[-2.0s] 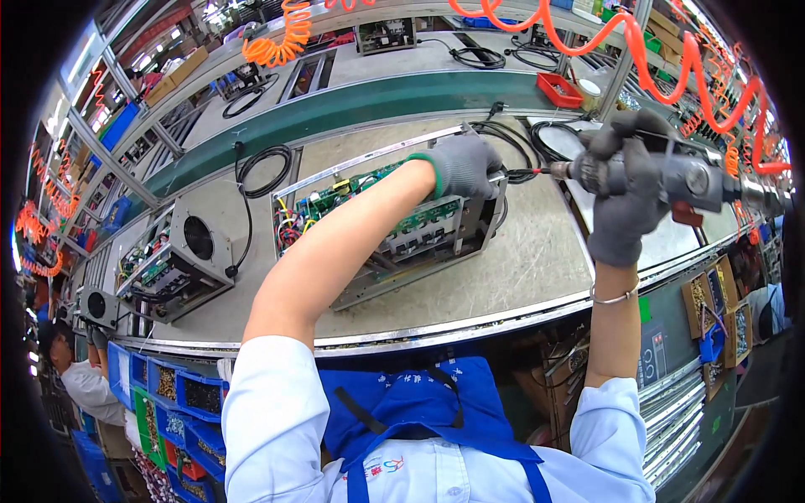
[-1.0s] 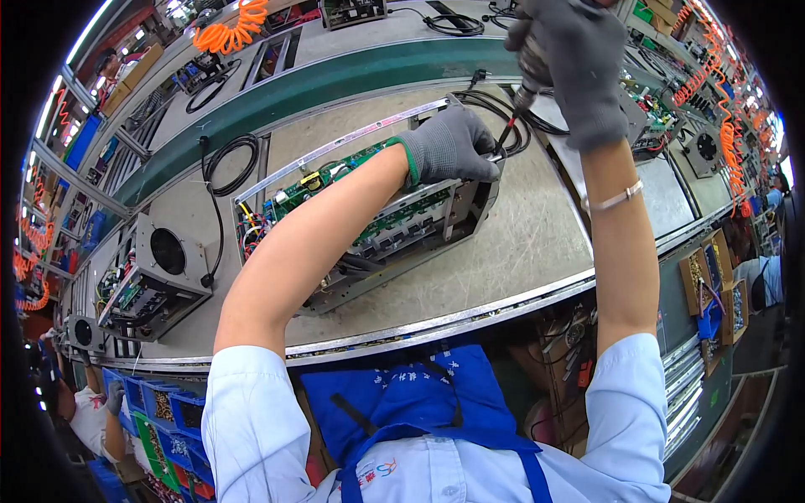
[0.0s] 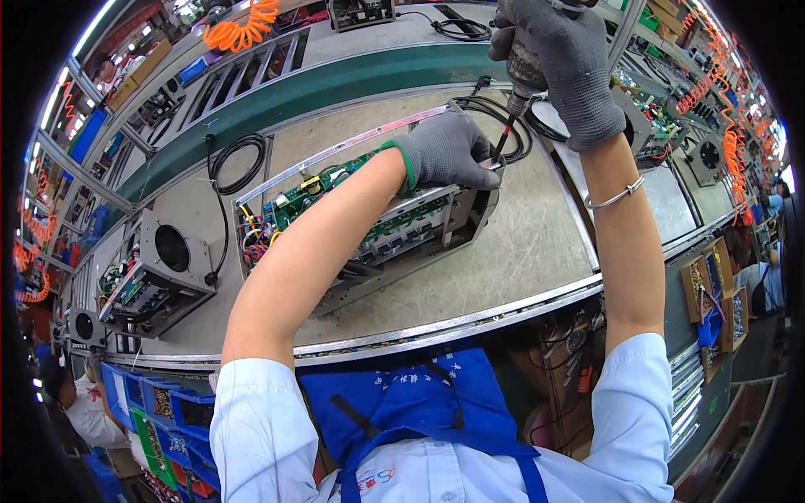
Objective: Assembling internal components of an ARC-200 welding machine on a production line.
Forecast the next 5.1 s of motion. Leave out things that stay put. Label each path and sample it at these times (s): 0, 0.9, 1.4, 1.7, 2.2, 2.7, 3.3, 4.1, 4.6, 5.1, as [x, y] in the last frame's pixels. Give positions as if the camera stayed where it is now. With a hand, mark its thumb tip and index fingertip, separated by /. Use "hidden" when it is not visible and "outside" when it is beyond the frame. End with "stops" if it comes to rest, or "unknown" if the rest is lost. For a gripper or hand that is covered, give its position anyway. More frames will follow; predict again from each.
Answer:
pneumatic screwdriver: [535, 53] [467, 338] [424, 389] [500, 357] [541, 331] [528, 329] [533, 322] [526, 334] stops
orange coiled air hose: hidden [440, 102] [395, 152] [520, 156] [562, 176] [530, 176] [555, 175] [544, 176] [531, 168] [520, 171]
left hand: [488, 179]/[458, 165] [371, 337]/[364, 322] [190, 421]/[191, 422] [185, 434]/[183, 435] [153, 439]/[149, 434] [152, 435]/[150, 430] [191, 256]/[205, 222] [429, 176]/[436, 169] stops
right hand: outside/[507, 1] [445, 342]/[439, 348] [454, 405]/[410, 369] [531, 388]/[485, 345] [553, 344]/[518, 314] [528, 356]/[511, 309] [557, 329]/[504, 297] [550, 331]/[501, 318] [547, 329]/[505, 326] [539, 330]/[500, 324]

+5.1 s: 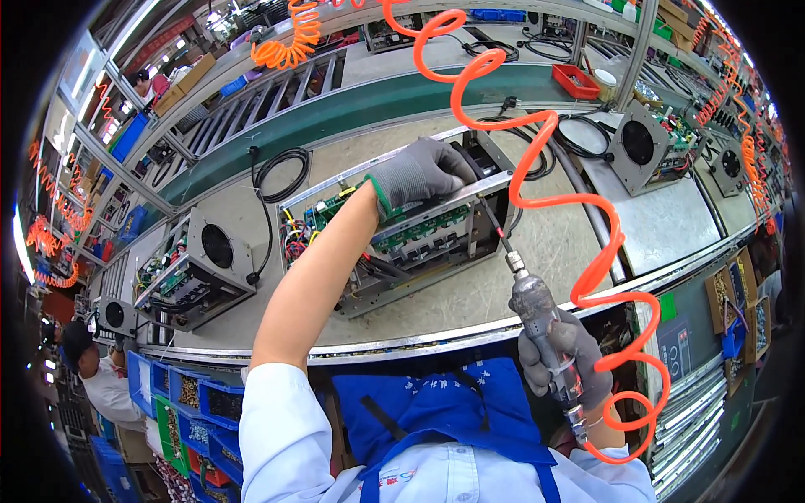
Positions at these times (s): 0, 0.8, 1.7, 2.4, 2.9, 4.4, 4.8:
pneumatic screwdriver: [542, 327] [457, 370] [461, 371] [443, 376] [431, 380] hidden hidden
welding machine chassis with top rails: [400, 229] [400, 227] [406, 230] [406, 232] [396, 232] [285, 249] [285, 249]
orange coiled air hose: [535, 176] [506, 215] [479, 230] [456, 233] [477, 243] [349, 122] [349, 122]
left hand: [456, 186]/[468, 180] [354, 223]/[363, 216] [356, 230]/[380, 217] [355, 229]/[379, 217] [347, 231]/[370, 217] [326, 298]/[295, 292] [353, 328]/[304, 326]
right hand: [557, 322]/[522, 320] [455, 394]/[444, 351] [446, 399]/[449, 351] [451, 382]/[437, 390] [441, 381]/[426, 392] [523, 287]/[530, 242] [488, 271]/[490, 238]

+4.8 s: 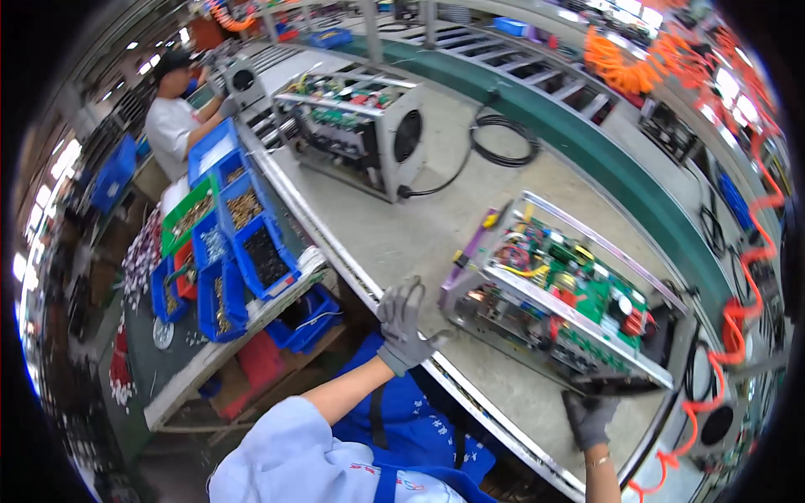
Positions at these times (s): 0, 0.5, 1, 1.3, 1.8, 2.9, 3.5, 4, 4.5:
beige pallet board: [528, 371] [528, 371] [528, 371] [528, 371] [528, 371] [528, 371] [528, 371] [528, 371] [500, 331]
left hand: [456, 331]/[424, 285] [458, 326]/[427, 289] [461, 322]/[440, 287] [462, 325]/[446, 290] [464, 324]/[447, 288] [461, 324]/[455, 297] stops
right hand: [569, 398]/[596, 378] [552, 370]/[586, 348] [524, 326]/[562, 301] [516, 325]/[552, 301] [513, 316]/[542, 296] [523, 328]/[559, 305] [523, 326]/[560, 307] [528, 334]/[565, 313] [538, 344]/[570, 327]

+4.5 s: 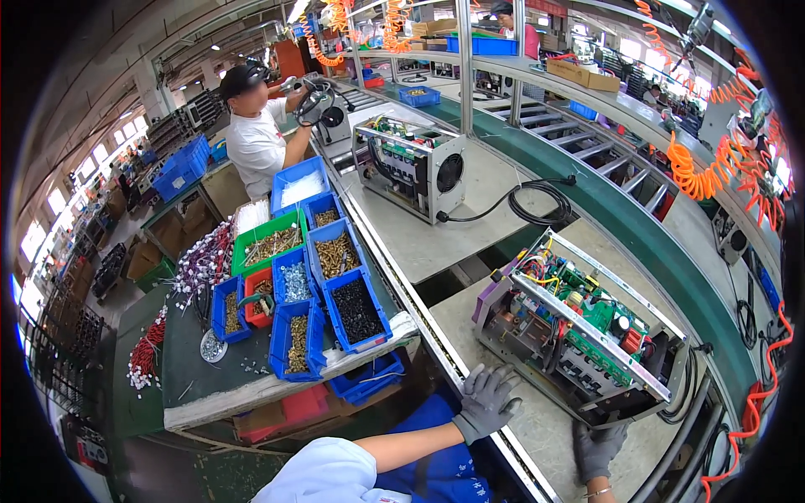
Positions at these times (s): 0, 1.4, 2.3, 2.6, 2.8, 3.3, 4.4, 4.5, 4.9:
welding machine chassis with top rails: [579, 329] [548, 276] [566, 266] [552, 276] [542, 272] [565, 282] [690, 411] stops
welding machine chassis with exposed green board: hidden hidden hidden [716, 456] [714, 442] [688, 443] [641, 431] stops
beige pallet board: [547, 409] [626, 349] [614, 357] [605, 374] [599, 370] [613, 366] [664, 385] stops
light gray pallet board: hidden hidden [679, 502] [669, 489] [662, 480] [661, 495] hidden hidden hidden
left hand: [518, 400]/[518, 379] [498, 386]/[504, 369] [500, 378]/[501, 353] [530, 330]/[517, 301] [546, 316]/[536, 299] [547, 317]/[537, 311] [551, 394]/[569, 371] [550, 395]/[567, 375] [556, 408]/[563, 396]
right hand: [581, 423]/[611, 409] [586, 378]/[614, 360] [694, 488]/[695, 493] [675, 444]/[678, 448] [664, 426]/[664, 428] [627, 410]/[619, 411] outside unknown

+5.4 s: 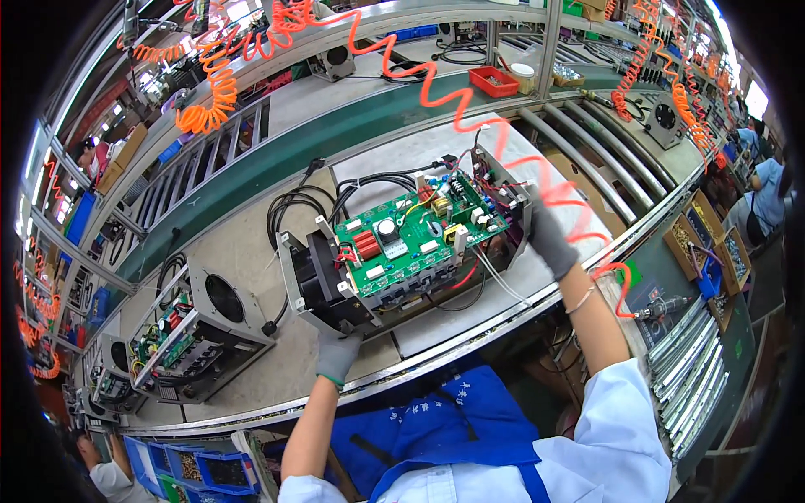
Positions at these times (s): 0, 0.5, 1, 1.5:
welding machine chassis with exposed green board: [402, 245] [386, 275] [377, 273] [386, 282]
left hand: [355, 331]/[349, 319] [330, 349]/[326, 338] [236, 289]/[238, 266] [456, 232]/[471, 212]
right hand: [533, 185]/[512, 187] [517, 259]/[497, 254] [469, 240]/[487, 167] [446, 168]/[448, 187]

